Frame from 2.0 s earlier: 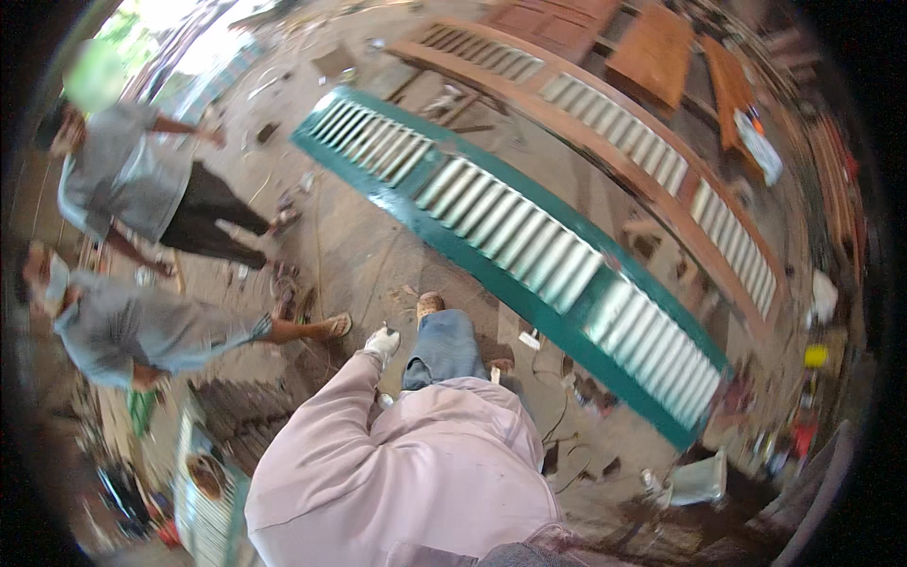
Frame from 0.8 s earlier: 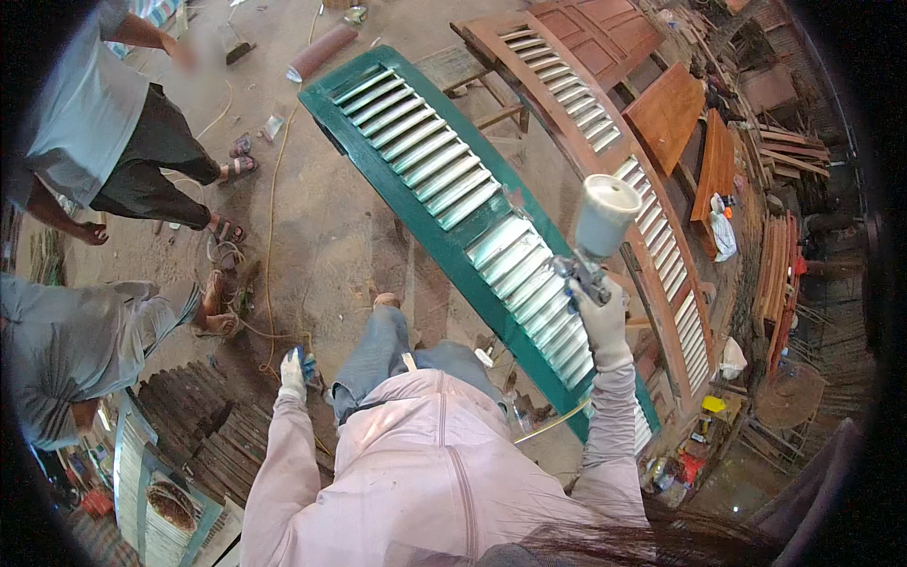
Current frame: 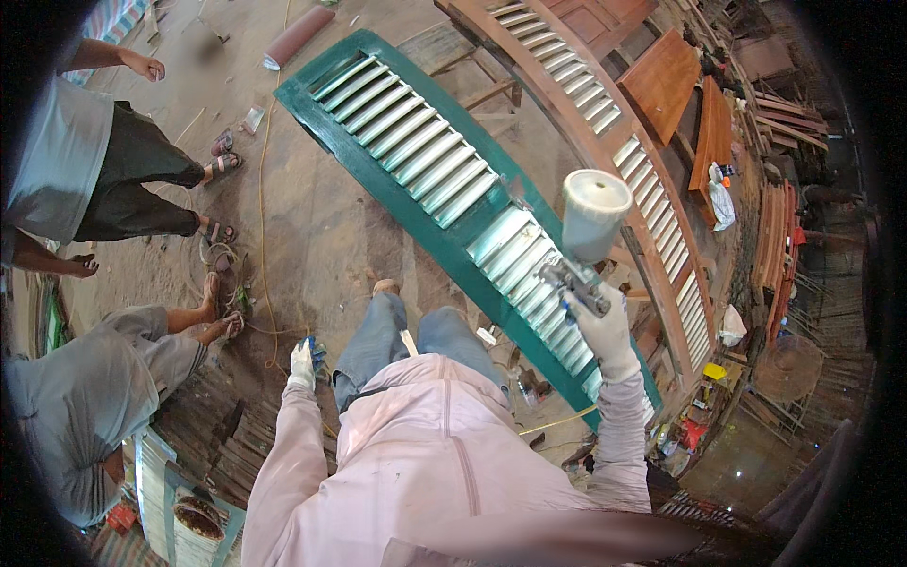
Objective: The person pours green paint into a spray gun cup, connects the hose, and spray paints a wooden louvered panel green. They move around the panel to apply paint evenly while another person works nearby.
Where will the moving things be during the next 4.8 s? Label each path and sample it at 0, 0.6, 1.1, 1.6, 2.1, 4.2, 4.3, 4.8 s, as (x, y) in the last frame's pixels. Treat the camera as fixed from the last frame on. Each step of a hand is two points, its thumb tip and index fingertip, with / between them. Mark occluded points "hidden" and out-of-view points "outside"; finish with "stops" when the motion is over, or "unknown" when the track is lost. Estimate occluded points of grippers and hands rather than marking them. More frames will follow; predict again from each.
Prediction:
spray gun with white cup: (585, 249) (575, 251) (621, 213) (572, 262) (632, 240) (593, 197) (599, 208) (519, 80)
left hand: (308, 337)/(312, 340) (305, 341)/(309, 345) (299, 326)/(303, 327) (302, 327)/(306, 328) (299, 325)/(304, 326) (251, 206)/(256, 212) (252, 205)/(258, 210) (241, 204)/(245, 208)
right hand: (568, 296)/(575, 276) (557, 305)/(564, 286) (590, 248)/(603, 238) (554, 308)/(568, 286) (604, 255)/(607, 255) (554, 199)/(574, 220) (560, 209)/(582, 230) (483, 93)/(512, 107)

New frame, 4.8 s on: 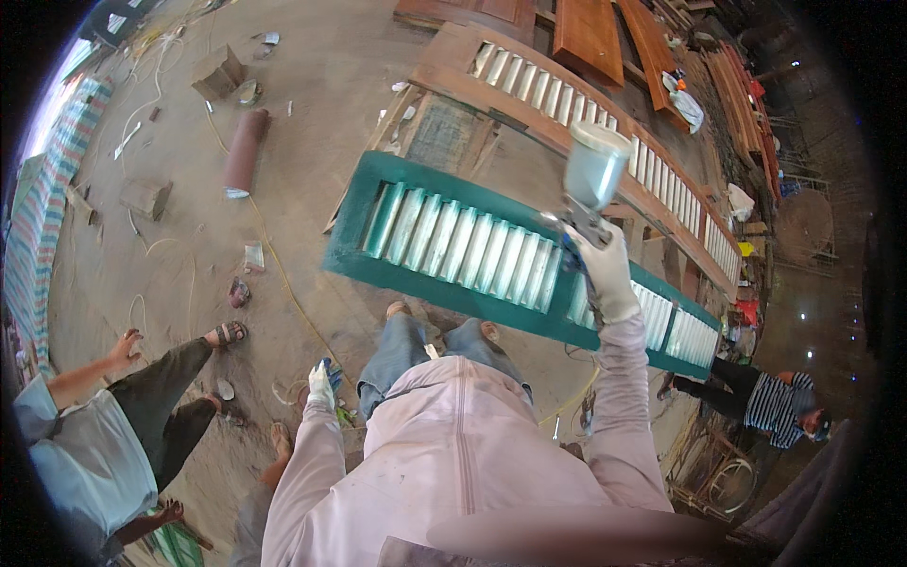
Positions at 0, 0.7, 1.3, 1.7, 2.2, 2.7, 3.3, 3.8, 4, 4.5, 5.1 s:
spray gun with white cup: (590, 196) (570, 177) (424, 216) (459, 136) (479, 170) (509, 300) (472, 303) (537, 360) (619, 407) (695, 324) (726, 329)
left hand: (323, 359)/(327, 358) (326, 372)/(330, 372) (333, 380)/(339, 379) (332, 383)/(338, 384) (327, 369)/(332, 367) (335, 367)/(339, 368) (337, 382)/(341, 379) (285, 347)/(288, 350) (316, 326)/(317, 329) (419, 340)/(420, 341) (416, 369)/(415, 371)
right hand: (570, 225)/(588, 219) (541, 213)/(562, 203) (441, 279)/(437, 250) (447, 203)/(450, 170) (464, 229)/(464, 201) (495, 354)/(500, 326) (457, 359)/(460, 330) (500, 401)/(513, 382) (587, 425)/(595, 421) (680, 341)/(684, 334) (708, 338)/(715, 343)

